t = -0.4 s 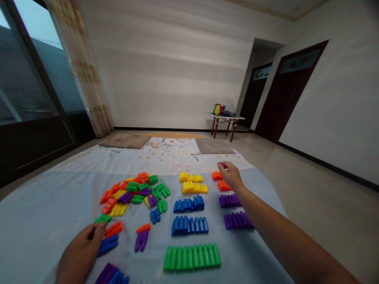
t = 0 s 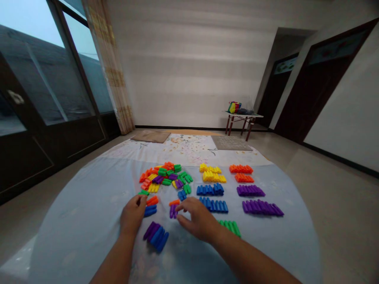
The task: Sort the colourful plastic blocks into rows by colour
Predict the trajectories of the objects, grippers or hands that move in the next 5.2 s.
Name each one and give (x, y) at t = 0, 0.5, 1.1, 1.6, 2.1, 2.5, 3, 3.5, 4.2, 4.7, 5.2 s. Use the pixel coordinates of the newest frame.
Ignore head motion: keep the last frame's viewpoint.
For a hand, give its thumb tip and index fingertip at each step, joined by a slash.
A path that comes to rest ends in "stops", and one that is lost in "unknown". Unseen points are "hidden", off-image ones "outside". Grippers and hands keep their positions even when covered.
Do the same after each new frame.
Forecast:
wide blue ridged block: (159, 238) (169, 230) (166, 231) (170, 238) (171, 244) (192, 216) (221, 185) (205, 184) (203, 187) (207, 190) (207, 190)
right hand: (179, 219)/(176, 214) (166, 243)/(162, 219) (166, 245)/(161, 225) (172, 251)/(171, 233) (170, 262)/(167, 237) (198, 225)/(189, 212) (224, 189)/(218, 179) (206, 189)/(201, 179) (202, 190)/(198, 182) (182, 202)/(174, 197) (184, 199)/(180, 197)

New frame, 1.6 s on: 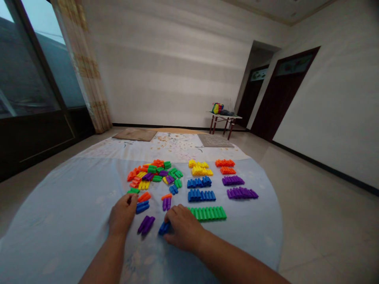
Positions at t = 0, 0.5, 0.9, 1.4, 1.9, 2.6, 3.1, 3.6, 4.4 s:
wide blue ridged block: (165, 228) (166, 233) (185, 205) (209, 176) (195, 177) (193, 180) (197, 182) stops
small blue ridged block: (174, 189) (174, 189) (174, 189) (174, 189) (174, 189) (174, 189) (172, 191) (175, 189) (175, 198)
right hand: (167, 238)/(165, 224) (166, 248)/(161, 228) (191, 212)/(182, 201) (212, 180)/(206, 171) (196, 182)/(191, 173) (192, 183)/(188, 176) (173, 195)/(166, 191) (176, 192)/(172, 191) (176, 203)/(173, 198)

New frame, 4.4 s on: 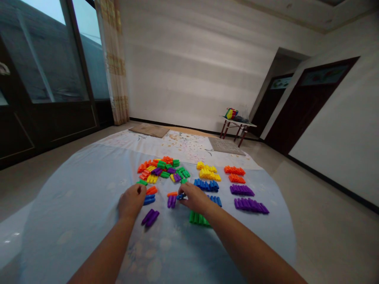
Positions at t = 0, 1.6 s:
small blue ridged block: (181, 196) (213, 195)
right hand: (181, 202)/(179, 196) (215, 200)/(208, 188)

